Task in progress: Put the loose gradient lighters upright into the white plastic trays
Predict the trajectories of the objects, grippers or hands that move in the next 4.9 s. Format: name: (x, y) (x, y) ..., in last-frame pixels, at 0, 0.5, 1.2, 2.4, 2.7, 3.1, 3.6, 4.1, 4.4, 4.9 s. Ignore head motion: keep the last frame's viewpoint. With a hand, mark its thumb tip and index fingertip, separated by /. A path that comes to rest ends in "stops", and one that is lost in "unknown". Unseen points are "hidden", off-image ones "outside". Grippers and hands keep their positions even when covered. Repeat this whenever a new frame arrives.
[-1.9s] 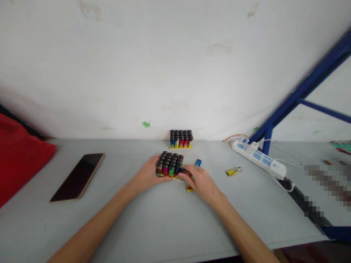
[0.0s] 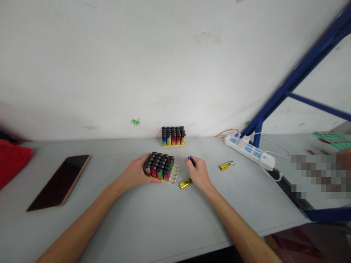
blue-gold gradient lighter: (192, 161) (184, 161) (180, 160) (178, 157) stops
silver-gold gradient lighter: (227, 165) (227, 165) (227, 165) (209, 148) (197, 148) (197, 156) (192, 161) (190, 160) (184, 162) (180, 162)
right hand: (184, 157)/(191, 167) (182, 157)/(184, 164) (177, 161)/(180, 163) (206, 148)/(205, 149) (193, 144)/(193, 153) (190, 152)/(197, 163) (183, 158)/(192, 168) (183, 156)/(185, 164) (183, 156)/(188, 167) (175, 161)/(180, 164)

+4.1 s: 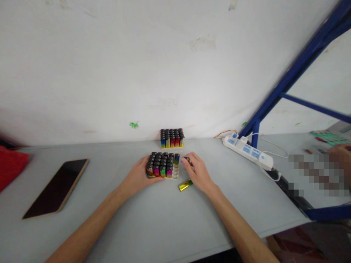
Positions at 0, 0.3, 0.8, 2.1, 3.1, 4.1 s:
silver-gold gradient lighter: (189, 161) (183, 164) (179, 164) stops
green-gold gradient lighter: (186, 185) (186, 185) (186, 185) (187, 163) (191, 166) (184, 169)
right hand: (181, 158)/(184, 166) (182, 157)/(187, 168) (175, 163)/(179, 166) (185, 154)/(185, 163) (182, 161)/(189, 172) (179, 164)/(188, 173)

